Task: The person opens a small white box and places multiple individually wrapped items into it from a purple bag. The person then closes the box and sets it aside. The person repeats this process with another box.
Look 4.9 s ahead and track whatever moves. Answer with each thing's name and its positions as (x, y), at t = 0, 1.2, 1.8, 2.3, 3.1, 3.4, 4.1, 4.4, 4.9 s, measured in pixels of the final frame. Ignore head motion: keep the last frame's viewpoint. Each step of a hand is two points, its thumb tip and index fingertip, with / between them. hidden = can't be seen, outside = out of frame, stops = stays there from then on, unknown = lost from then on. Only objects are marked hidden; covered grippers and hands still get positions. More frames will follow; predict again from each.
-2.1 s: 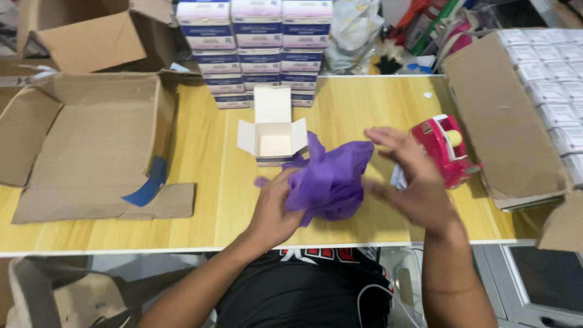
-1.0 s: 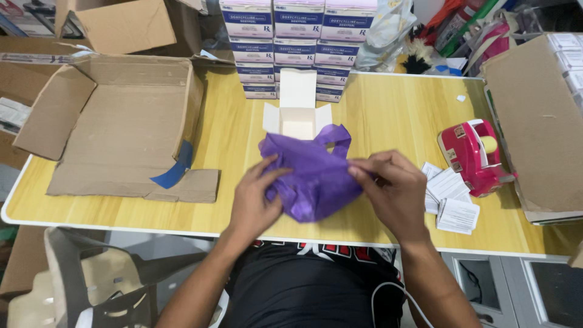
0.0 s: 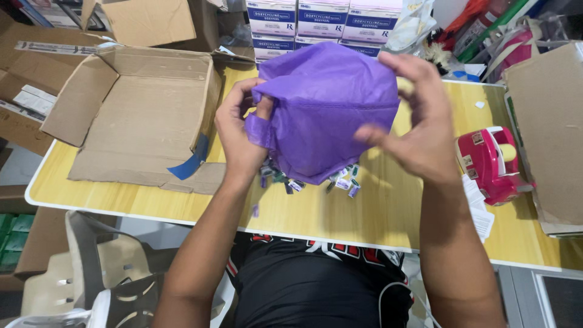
purple bag: (328, 111) (430, 110) (326, 101) (327, 197) (110, 105) (120, 105) stops
pile of wrapped green capsules: (312, 179) (312, 179) (312, 179) (312, 179) (312, 179) (302, 161) (319, 163) (318, 168) (318, 168)
left hand: (272, 93)/(269, 83) (289, 128)/(260, 81) (303, 104)/(296, 85) (303, 227)/(308, 208) (126, 151)/(101, 104) (248, 189)/(231, 152) (322, 184)/(301, 128) (291, 117)/(273, 105) (261, 86)/(277, 126)
right hand: (357, 118)/(381, 56) (551, 108)/outside (409, 159)/(449, 144) (294, 200)/(318, 181) (361, 169)/(366, 143) (329, 149)/(339, 125) (319, 195)/(335, 140) (353, 117)/(366, 103) (341, 119)/(351, 109)

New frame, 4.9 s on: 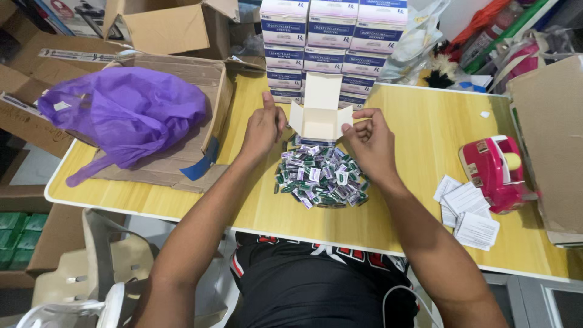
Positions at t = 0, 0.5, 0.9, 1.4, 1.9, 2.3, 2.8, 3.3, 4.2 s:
left hand: (266, 94)/(281, 132) (277, 120)/(280, 110) (294, 151)/(299, 144) (302, 150)/(302, 139) (306, 162)/(307, 154) (308, 163)/(309, 153) (307, 159)/(308, 149) (325, 146)/(328, 136) (306, 124)/(307, 115)
right hand: (344, 126)/(354, 117) (349, 128)/(357, 114) (353, 127)/(360, 112) (361, 152)/(353, 144) (345, 160)/(344, 153) (336, 166)/(335, 153) (339, 154)/(336, 146) (337, 147)/(338, 134) (366, 116)/(368, 110)

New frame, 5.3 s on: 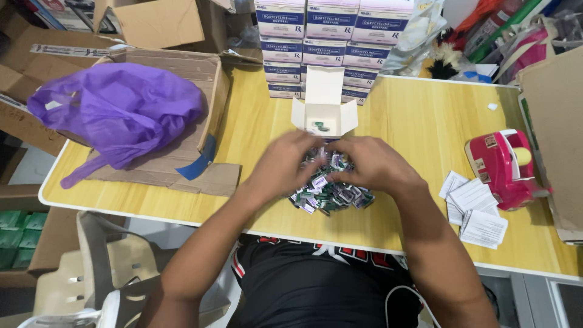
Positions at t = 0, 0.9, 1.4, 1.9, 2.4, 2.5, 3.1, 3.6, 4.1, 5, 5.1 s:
left hand: (321, 163)/(321, 143) (326, 146)/(326, 128) (321, 140)/(319, 129) (326, 107)/(324, 99) (313, 137)/(309, 128) (315, 138)/(311, 129) (311, 134)/(306, 127) (323, 109)/(320, 91) (310, 100)/(301, 89) (317, 174)/(321, 166) (323, 171)/(322, 165)
right hand: (330, 179)/(329, 150) (333, 142)/(332, 129) (332, 142)/(329, 128) (343, 130)/(345, 118) (363, 117)/(371, 109) (349, 118)/(353, 106) (361, 117)/(362, 107) (351, 114)/(356, 93) (324, 132)/(323, 108) (337, 174)/(334, 160) (335, 172)/(332, 160)

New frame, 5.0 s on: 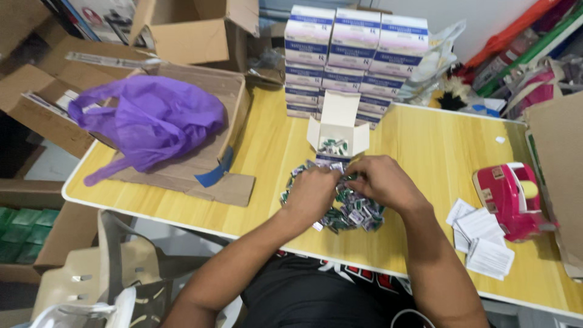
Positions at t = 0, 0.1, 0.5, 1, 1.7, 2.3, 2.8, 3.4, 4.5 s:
left hand: (330, 188)/(334, 180) (336, 184)/(336, 179) (335, 164)/(341, 155) (336, 128)/(342, 122) (326, 149)/(323, 136) (334, 194)/(334, 176) (329, 195)/(333, 183) (345, 133)/(338, 119) (334, 111)/(332, 103)
right hand: (350, 189)/(347, 176) (348, 186)/(346, 175) (345, 169)/(345, 158) (349, 164)/(354, 157) (350, 149)/(361, 122) (366, 133)/(372, 122) (360, 149)/(361, 142) (383, 112)/(387, 102) (355, 137)/(362, 111)

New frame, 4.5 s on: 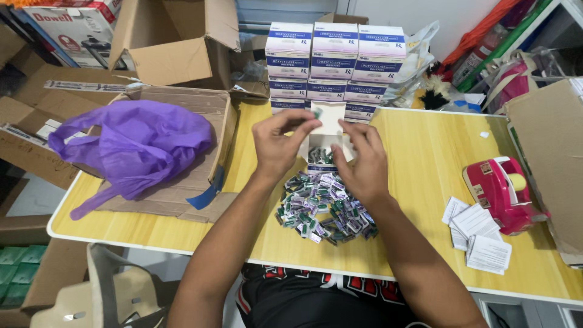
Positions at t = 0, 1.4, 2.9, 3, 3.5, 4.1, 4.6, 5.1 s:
left hand: (314, 123)/(311, 116) (340, 197)/(346, 196) (302, 120)/(301, 108) (303, 121)/(303, 109) (322, 133)/(319, 122) (319, 145)/(319, 137) (320, 132)/(315, 124) (328, 214)/(323, 183)
right hand: (337, 147)/(341, 121) (370, 128)/(372, 111) (335, 143)/(340, 135) (327, 150)/(328, 141) (328, 148)/(331, 138) (342, 140)/(341, 126) (332, 153)/(332, 147) (359, 201)/(369, 175)

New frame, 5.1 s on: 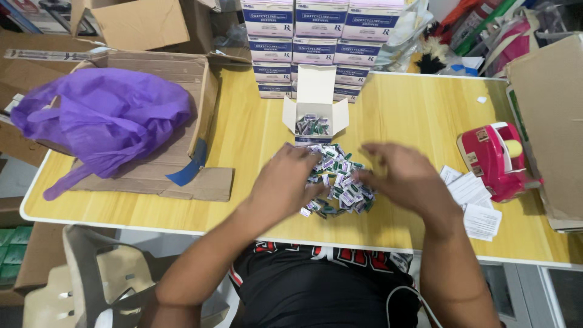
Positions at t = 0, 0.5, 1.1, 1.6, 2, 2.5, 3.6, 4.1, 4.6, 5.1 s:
left hand: (323, 193)/(317, 160) (322, 189)/(321, 179) (315, 145)/(318, 136) (321, 87)/(320, 78) (308, 104)/(306, 96) (306, 96)/(306, 89) (314, 98)/(312, 92) (310, 96)/(307, 84) (317, 127)/(315, 110) (318, 107)/(310, 96)
right hand: (356, 178)/(366, 151) (343, 180)/(345, 169) (334, 112)/(333, 95) (334, 125)/(334, 107) (334, 109)/(336, 100) (323, 118)/(327, 103) (312, 117)/(319, 96) (319, 119)/(327, 97) (335, 106)/(334, 99) (318, 119)/(320, 106)

